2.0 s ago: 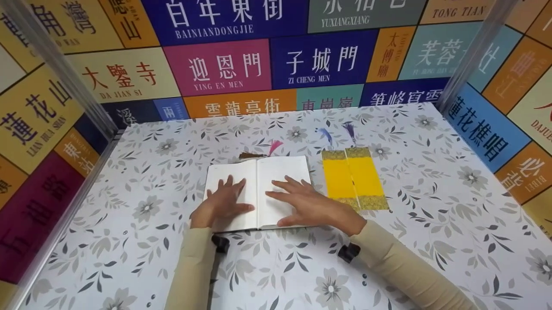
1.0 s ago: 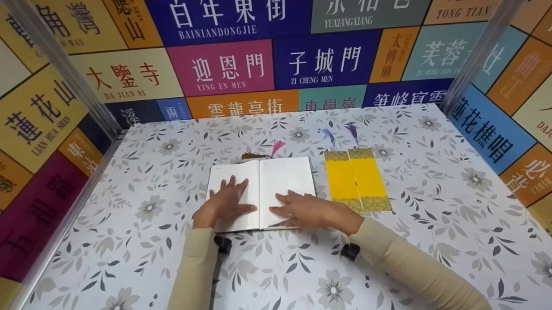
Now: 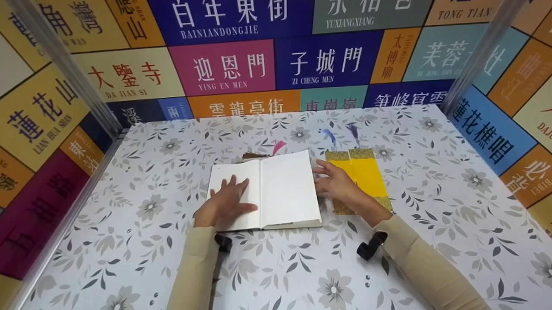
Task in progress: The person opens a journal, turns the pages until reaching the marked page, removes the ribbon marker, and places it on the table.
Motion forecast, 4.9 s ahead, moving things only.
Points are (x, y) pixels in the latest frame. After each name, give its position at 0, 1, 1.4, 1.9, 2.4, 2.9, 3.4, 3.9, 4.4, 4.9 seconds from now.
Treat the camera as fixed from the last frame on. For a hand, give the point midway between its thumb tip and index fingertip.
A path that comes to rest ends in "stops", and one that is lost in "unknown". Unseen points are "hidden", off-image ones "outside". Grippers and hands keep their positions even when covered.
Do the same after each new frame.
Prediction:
left hand: (258, 188) (249, 167) (246, 157) (258, 180) (257, 194) (255, 190) (256, 189) (261, 189) stops
right hand: (321, 167) (287, 165) (268, 185) (268, 192) (269, 193) (271, 189) (286, 172) (287, 181) (289, 181) (287, 176)

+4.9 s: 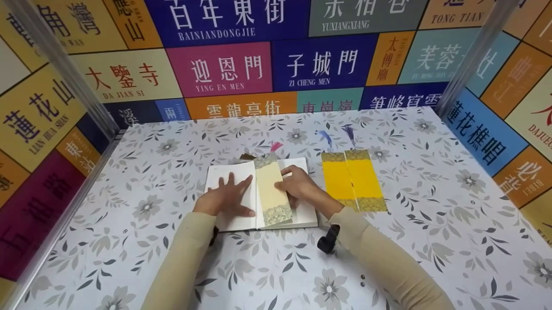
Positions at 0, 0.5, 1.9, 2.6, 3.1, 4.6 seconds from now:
cream bookmark with brown tassel: (273, 189) (283, 174) (362, 119) (383, 160) (389, 167) (388, 175)
right hand: (283, 176) (295, 159) (377, 115) (397, 152) (404, 163) (372, 165)

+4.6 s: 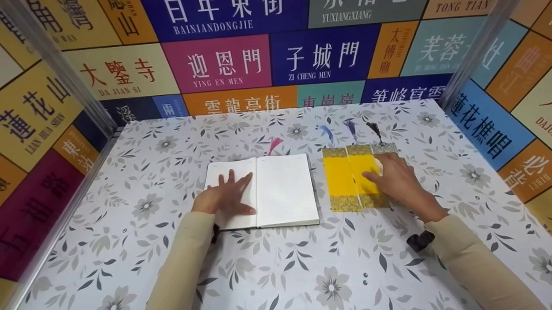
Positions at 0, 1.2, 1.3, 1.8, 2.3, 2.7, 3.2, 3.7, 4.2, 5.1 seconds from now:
left hand: (258, 187) (258, 188) (258, 187) (258, 187) (258, 187) (257, 187) (257, 187) (255, 189) (242, 200) (217, 183)
right hand: (374, 161) (293, 197) (292, 201) (299, 212) (308, 202) (311, 172) (311, 167) (295, 173) (279, 175) (260, 204)

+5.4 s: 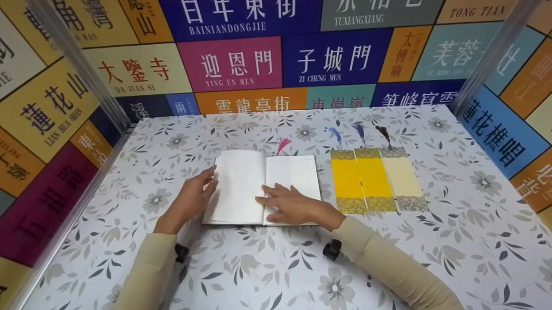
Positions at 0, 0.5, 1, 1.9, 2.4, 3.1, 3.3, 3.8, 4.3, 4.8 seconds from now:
left hand: (224, 171) (251, 190) (252, 195) unknown
right hand: (268, 204) (266, 203) (276, 210) (301, 212) (307, 200) (321, 164) (319, 168) (309, 183) (299, 165) (288, 169)

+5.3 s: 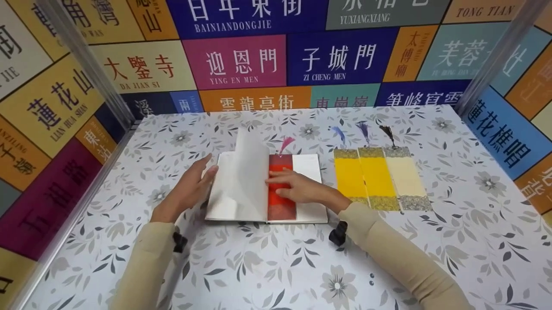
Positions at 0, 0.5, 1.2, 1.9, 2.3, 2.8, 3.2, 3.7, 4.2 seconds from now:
left hand: (220, 156) (242, 169) (257, 185) unknown
right hand: (276, 182) (273, 188) (273, 189) (276, 181) (285, 166) (293, 164) (292, 166) (290, 173) (293, 171)

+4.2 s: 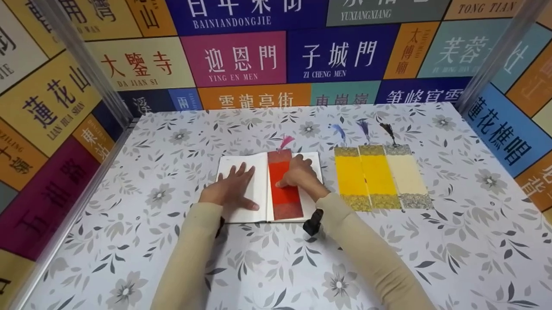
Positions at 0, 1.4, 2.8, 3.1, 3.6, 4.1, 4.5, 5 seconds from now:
red bookmark with pink tassel: (284, 184) (343, 154) (424, 140) (433, 159) (436, 172) (437, 176) stops
right hand: (294, 169) (356, 138) (442, 132) (450, 149) (451, 167) (452, 174) (434, 167) (383, 156)

